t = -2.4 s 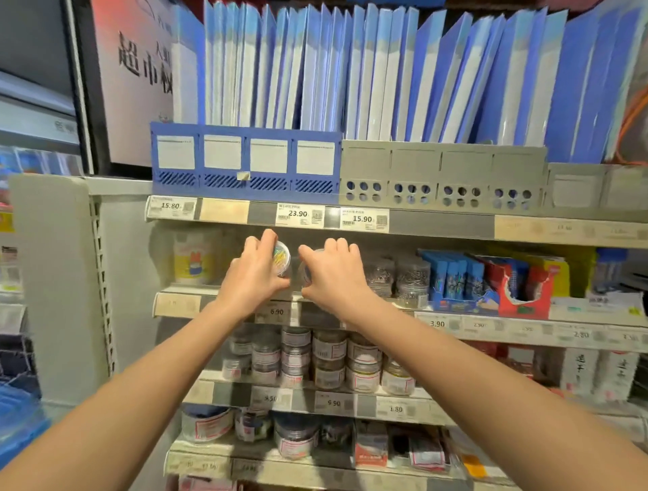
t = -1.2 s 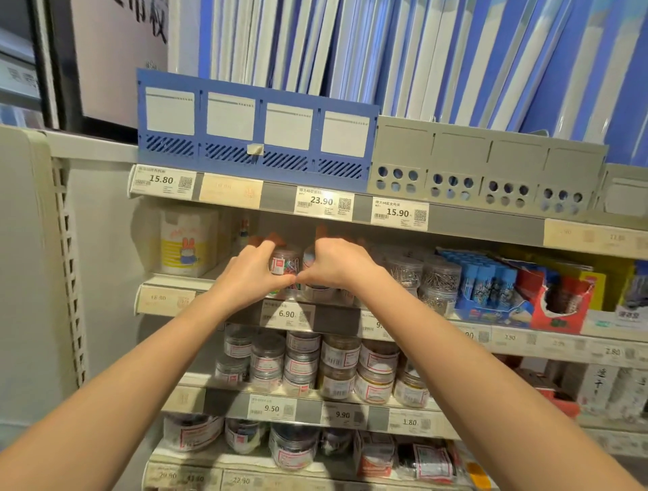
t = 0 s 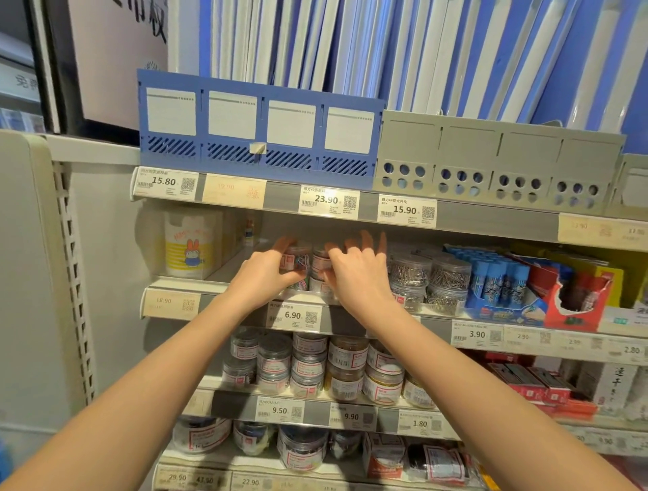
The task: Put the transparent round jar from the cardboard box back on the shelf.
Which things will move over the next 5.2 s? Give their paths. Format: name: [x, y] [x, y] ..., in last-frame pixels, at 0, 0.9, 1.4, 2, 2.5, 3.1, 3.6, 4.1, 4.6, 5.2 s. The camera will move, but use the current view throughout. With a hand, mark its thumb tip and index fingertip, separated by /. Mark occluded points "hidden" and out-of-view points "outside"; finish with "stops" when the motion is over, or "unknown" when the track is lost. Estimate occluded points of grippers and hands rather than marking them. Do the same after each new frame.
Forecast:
clear round jar of colored clips: hidden hidden hidden outside outside hidden hidden [128, 490] [259, 293] [258, 254]
clear round jar with red-edged label: hidden outside outside outside outside outside outside [223, 485] [330, 313] [309, 272]
left hand: [307, 269]/[297, 236] outside unknown
right hand: [327, 268]/[331, 253] outside outside outside outside outside outside outside/[230, 403] [325, 338]/[338, 293] [293, 295]/[314, 260]

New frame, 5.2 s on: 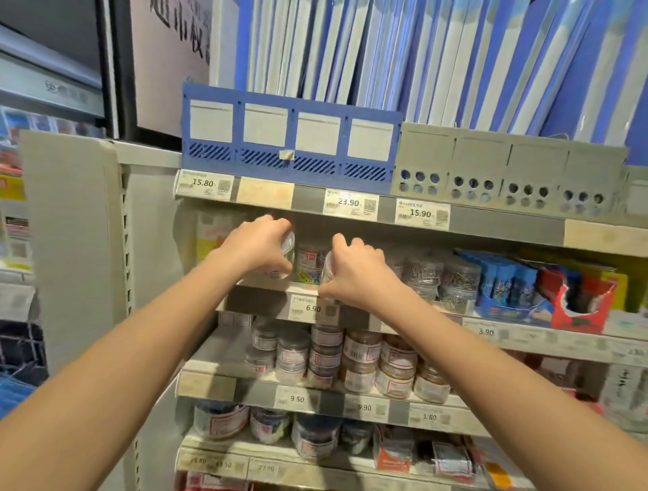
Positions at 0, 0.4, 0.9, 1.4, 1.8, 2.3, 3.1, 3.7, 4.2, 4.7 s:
clear round jar with red-edged label: [331, 268] [334, 261] [334, 264] [332, 262] [334, 259] [337, 264] [365, 300] stops
left hand: [289, 269]/[285, 236] [289, 273]/[286, 248] [288, 269]/[266, 232] [288, 264]/[268, 248] [289, 264]/[269, 251] [288, 264]/[274, 243] [273, 285]/[267, 242] outside outside outside
right hand: [316, 289]/[335, 257] [328, 275]/[345, 247] [324, 271]/[343, 248] [326, 264]/[342, 247] [326, 259]/[342, 249] [325, 269]/[342, 255] [298, 310]/[306, 269] outside outside outside

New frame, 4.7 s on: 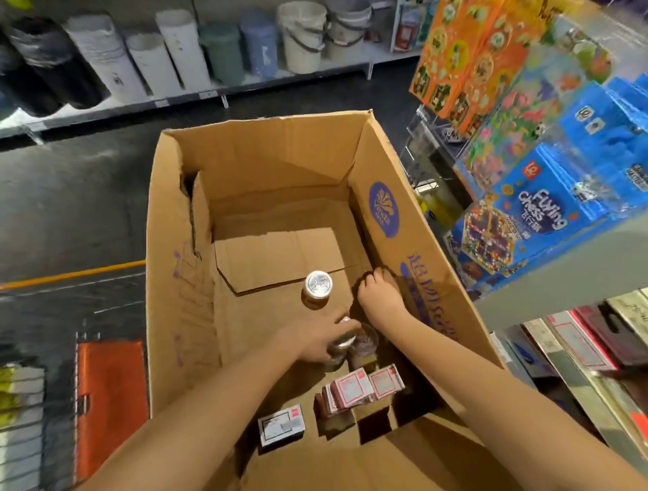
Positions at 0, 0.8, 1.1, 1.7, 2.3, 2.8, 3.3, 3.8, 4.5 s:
clear round jar of yellow clips: [342, 336] [337, 342] [340, 342] [333, 339] [348, 264] hidden hidden hidden hidden
clear round jar of colored clips: [363, 344] [361, 333] [361, 322] [358, 334] [406, 292] hidden hidden hidden hidden
left hand: [336, 356]/[357, 322] [337, 359]/[348, 325] [340, 360]/[346, 330] [328, 356]/[340, 322] [349, 278]/[367, 225] outside unknown
right hand: [371, 292]/[370, 282] [364, 330]/[359, 308] [367, 337]/[362, 321] [355, 349]/[347, 317] [398, 309]/[401, 256] unknown

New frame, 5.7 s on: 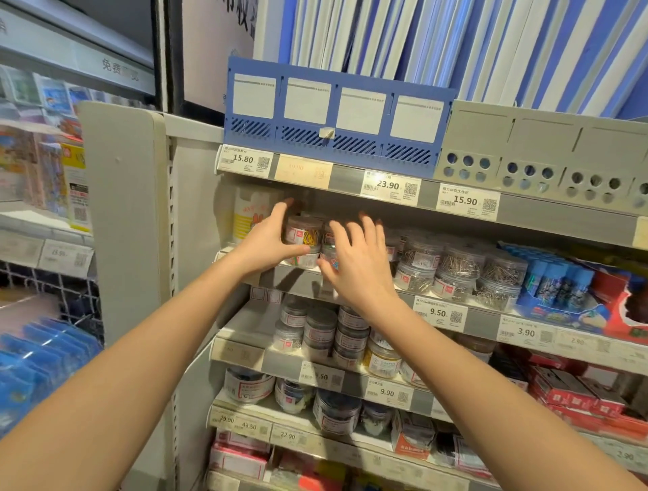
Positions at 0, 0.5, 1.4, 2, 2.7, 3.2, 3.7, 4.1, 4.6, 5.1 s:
clear round jar with shiny lid: hidden hidden outside outside outside outside outside outside [109, 462] [221, 361]
small red and white boxes: outside outside outside outside outside outside outside outside [168, 477] [240, 330]
left hand: [311, 247]/[292, 200] [103, 451]/[95, 371] outside outside outside outside outside outside outside/[130, 432] [220, 376]/[228, 337]
right hand: [320, 255]/[334, 219] [142, 456]/[162, 384] outside outside outside outside outside outside [160, 484]/[154, 455] [241, 342]/[242, 327]

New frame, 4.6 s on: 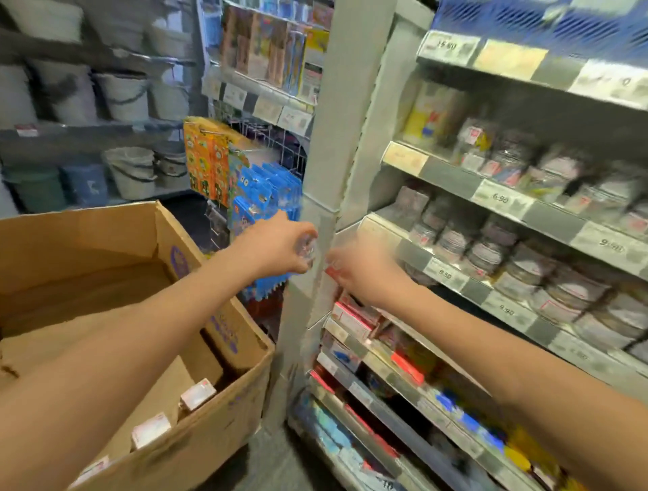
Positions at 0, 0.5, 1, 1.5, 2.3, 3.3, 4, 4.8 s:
clear round jar with shiny lid: [305, 249] [374, 224] [375, 229] [368, 232] [371, 244] [431, 267] [501, 110] [493, 112]
small red and white boxes: [335, 269] [392, 211] [385, 201] [386, 204] [390, 197] [405, 196] stops
left hand: [312, 262]/[319, 235] [373, 232]/[384, 209] [376, 235]/[388, 215] [369, 239]/[381, 217] [372, 249]/[384, 229] [433, 286]/[446, 264] [521, 118]/[493, 85] [505, 122]/[474, 111]
right hand: [331, 271]/[327, 257] [390, 220]/[392, 210] [381, 211]/[386, 199] [396, 208]/[393, 205] [400, 191]/[399, 192] [468, 260]/[476, 240] [563, 236]/[574, 210] [542, 228]/[549, 197]

